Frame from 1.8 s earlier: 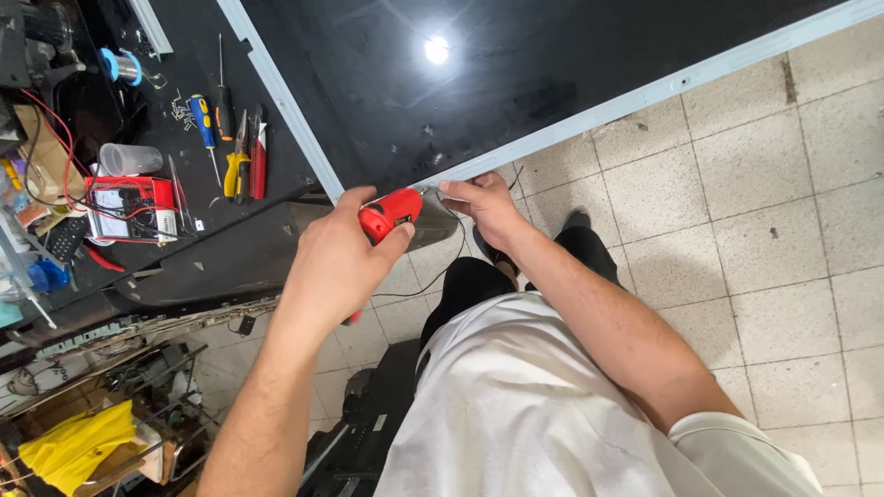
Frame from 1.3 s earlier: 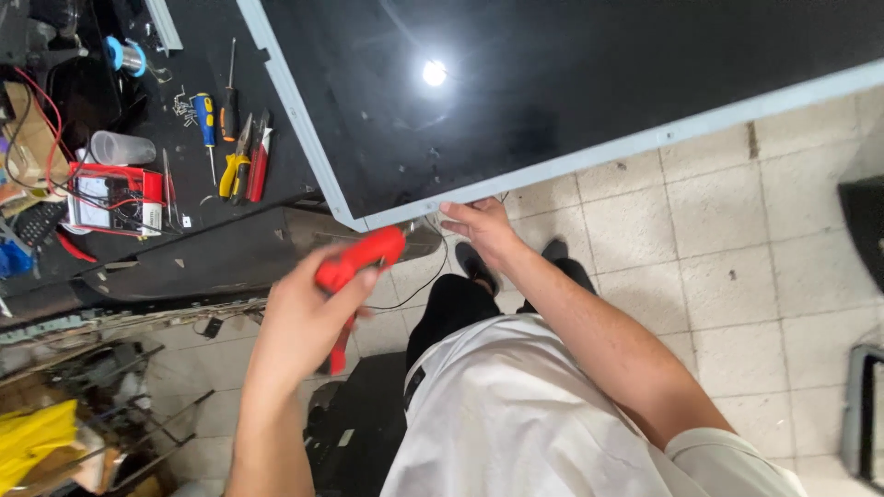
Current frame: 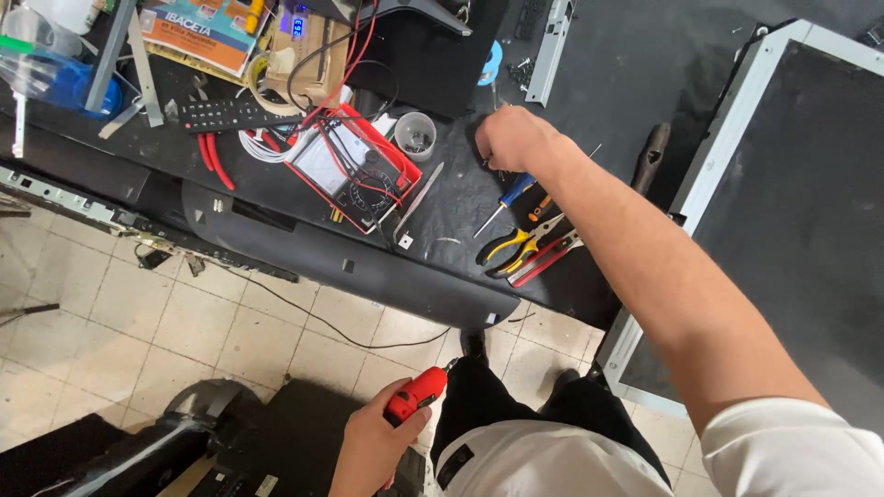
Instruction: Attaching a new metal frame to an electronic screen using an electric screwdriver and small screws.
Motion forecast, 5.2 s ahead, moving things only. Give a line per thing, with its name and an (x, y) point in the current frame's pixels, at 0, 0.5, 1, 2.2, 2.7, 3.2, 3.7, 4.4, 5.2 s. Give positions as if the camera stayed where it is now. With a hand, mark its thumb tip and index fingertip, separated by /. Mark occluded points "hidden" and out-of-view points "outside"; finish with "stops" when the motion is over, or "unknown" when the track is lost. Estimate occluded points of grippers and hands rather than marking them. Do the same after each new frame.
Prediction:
red electric screwdriver: (416, 395) (415, 396) (448, 393) outside outside outside outside outside outside
handful of small screws: hidden hidden (680, 207) outside outside outside outside outside hidden
small metal screw: hidden hidden hidden outside outside (821, 453) (804, 445) (823, 452) (819, 450)
left hand: (426, 408)/(411, 385) (424, 409)/(411, 387) (457, 417)/(442, 378) outside outside outside outside outside outside
right hand: (497, 165)/(489, 155) (506, 141)/(498, 140) (638, 176)/(636, 184) outside outside (832, 464)/(816, 447) (816, 455)/(805, 440) (829, 462)/(823, 458) (819, 457)/(807, 451)

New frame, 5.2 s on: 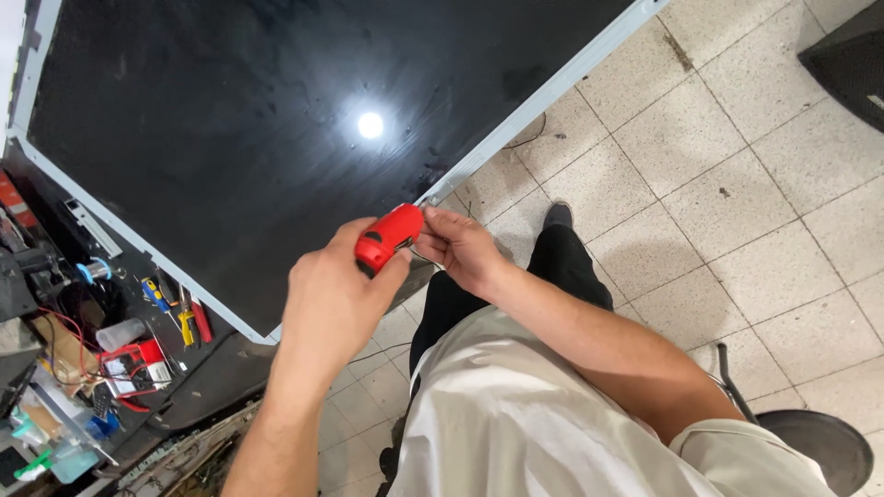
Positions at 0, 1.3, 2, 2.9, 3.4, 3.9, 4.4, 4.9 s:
red electric screwdriver: (389, 237) (357, 284) (385, 282) (394, 274) (389, 273) stops
small metal screw: hidden (465, 248) (457, 223) (448, 221) (433, 199) stops
left hand: (405, 256)/(375, 234) (359, 313)/(348, 261) (401, 305)/(367, 266) (409, 299)/(376, 252) (402, 298)/(371, 253) (394, 297)/(362, 252) stops
right hand: (428, 211)/(421, 216) (451, 232)/(440, 244) (444, 212)/(420, 222) (443, 212)/(419, 221) (462, 214)/(460, 217) (448, 225)/(451, 201) stops

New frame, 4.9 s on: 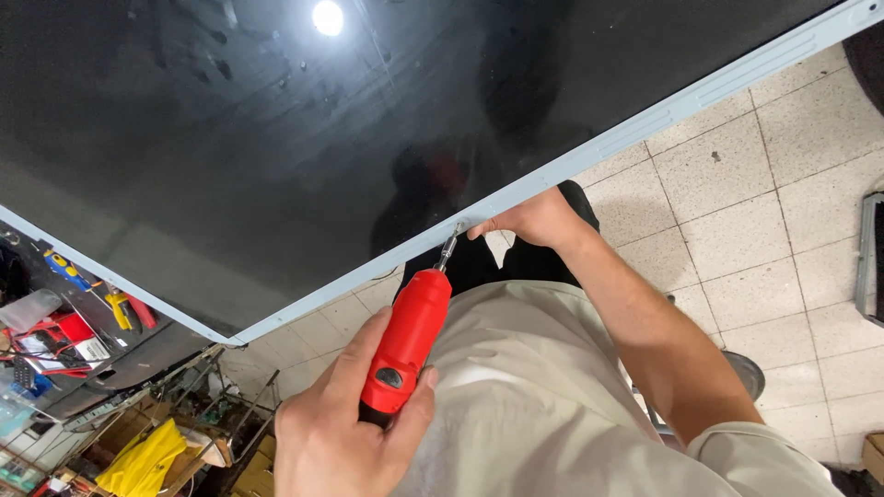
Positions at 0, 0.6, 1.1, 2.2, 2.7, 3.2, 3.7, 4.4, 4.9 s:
red electric screwdriver: (407, 342) (407, 332) (375, 332) (373, 367) (429, 393) (392, 384) (374, 381) (364, 382) (376, 375)
left hand: (427, 380)/(381, 313) (423, 367)/(385, 296) (399, 367)/(344, 309) (392, 394)/(357, 345) (451, 420)/(407, 378) (413, 413)/(371, 370) (391, 408)/(350, 363) (383, 409)/(340, 361) (398, 405)/(352, 355)
right hand: (464, 236)/(471, 214) (467, 239)/(473, 176) (471, 227)/(492, 246) (496, 233)/(493, 227) (469, 229)/(468, 227) (472, 229)/(477, 228) (467, 230)/(466, 227) (483, 223)/(483, 216) (479, 232)/(482, 212)

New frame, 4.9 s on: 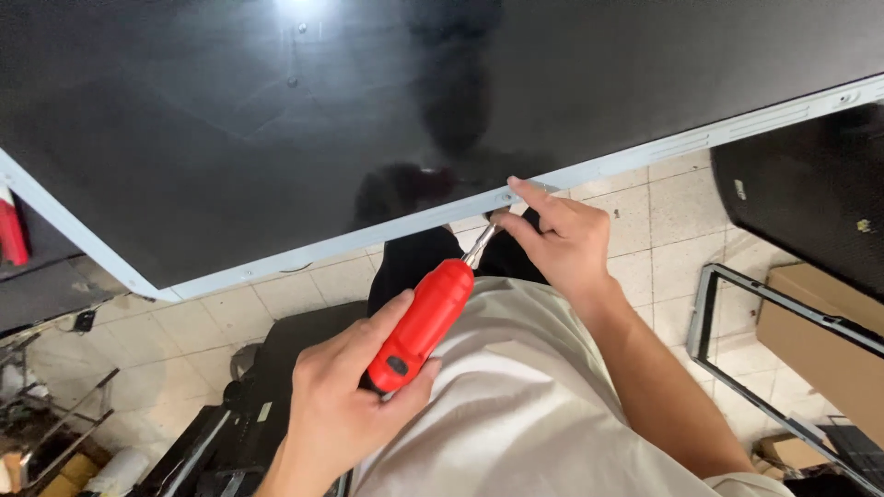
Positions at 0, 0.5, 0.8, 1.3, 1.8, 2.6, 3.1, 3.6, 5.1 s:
red electric screwdriver: (421, 323) (452, 302) (457, 300) (463, 290) (499, 268) (491, 262) (495, 261) (495, 260) (513, 323)
left hand: (434, 359)/(405, 297) (462, 337)/(434, 277) (466, 336)/(443, 274) (474, 326)/(451, 264) (512, 301)/(484, 235) (508, 297)/(471, 241) (512, 292)/(478, 237) (511, 292)/(476, 241) (529, 365)/(497, 300)
right hand: (500, 211)/(515, 190) (496, 212)/(532, 223) (479, 209)/(532, 224) (482, 202)/(501, 216) (480, 213)/(528, 223) (474, 212)/(533, 218) (473, 212)/(531, 219) (481, 212)/(515, 212) (591, 231)/(575, 214)

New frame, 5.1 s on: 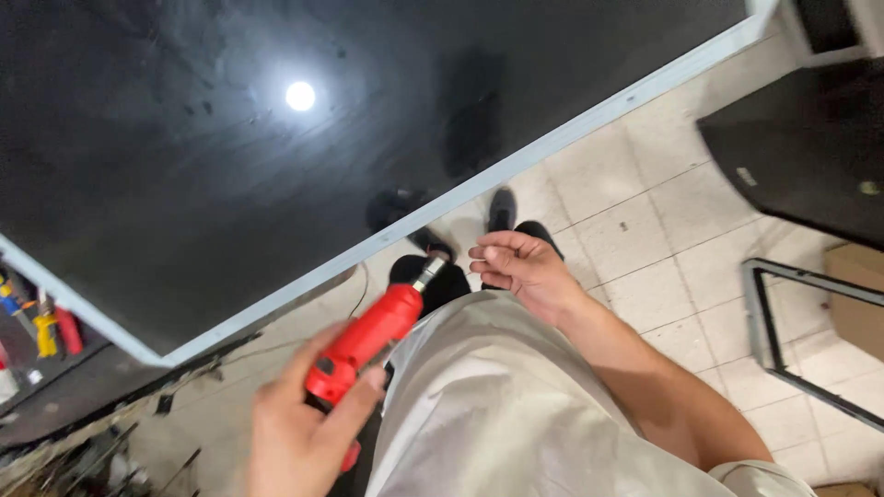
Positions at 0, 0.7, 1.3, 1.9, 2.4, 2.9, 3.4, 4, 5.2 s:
red electric screwdriver: (365, 341) (404, 296) (497, 272) (626, 203) (652, 160) (675, 142) (678, 120) (678, 125) (669, 128)
small metal screw: hidden (519, 247) (561, 214) (576, 140) (576, 131) (563, 139) (626, 106) (624, 106) (618, 108)
left hand: (373, 375)/(357, 324) (402, 335)/(404, 277) (501, 310)/(488, 249) (641, 236)/(611, 180) (670, 197)/(640, 135) (694, 175)/(658, 115) (701, 148)/(661, 99) (700, 153)/(659, 104) (691, 155)/(649, 105)
right hand: (489, 253)/(479, 240) (536, 244)/(519, 246) (585, 194)/(574, 210) (623, 115)/(599, 124) (627, 119)/(596, 112) (624, 115)/(586, 112) (650, 108)/(620, 130) (615, 110)/(661, 121) (611, 112)/(667, 122)

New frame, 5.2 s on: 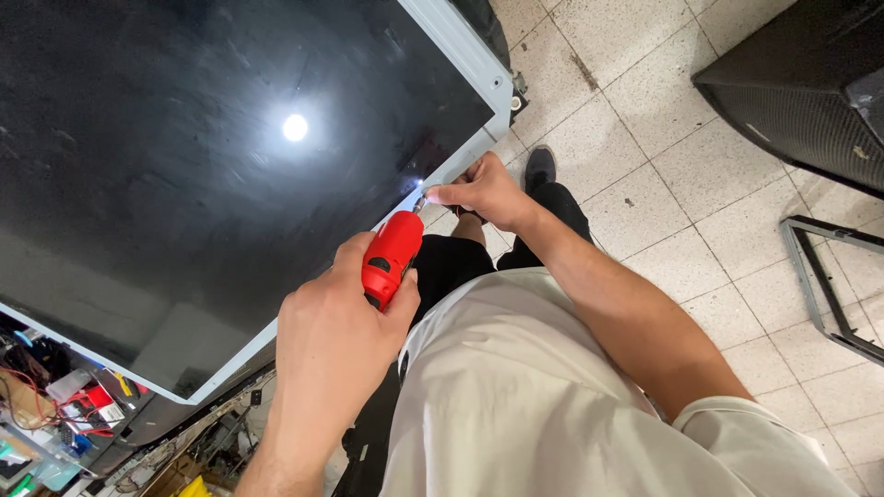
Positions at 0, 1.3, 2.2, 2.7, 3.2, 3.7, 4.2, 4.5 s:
red electric screwdriver: (392, 257) (392, 254) (387, 255) (339, 339) (304, 402) (270, 421) (411, 297) (516, 252)
left hand: (407, 281)/(378, 237) (407, 277)/(377, 239) (406, 277)/(370, 247) (344, 370)/(339, 329) (307, 435)/(305, 373) (272, 453)/(271, 397) (420, 334)/(405, 282) (545, 290)/(497, 237)
right hand: (427, 196)/(480, 196) (428, 196)/(480, 193) (427, 194)/(479, 195) (541, 219)/(532, 200) (481, 242)/(486, 279) (408, 261)/(409, 272) (519, 126)/(511, 160) (567, 86)/(570, 124)

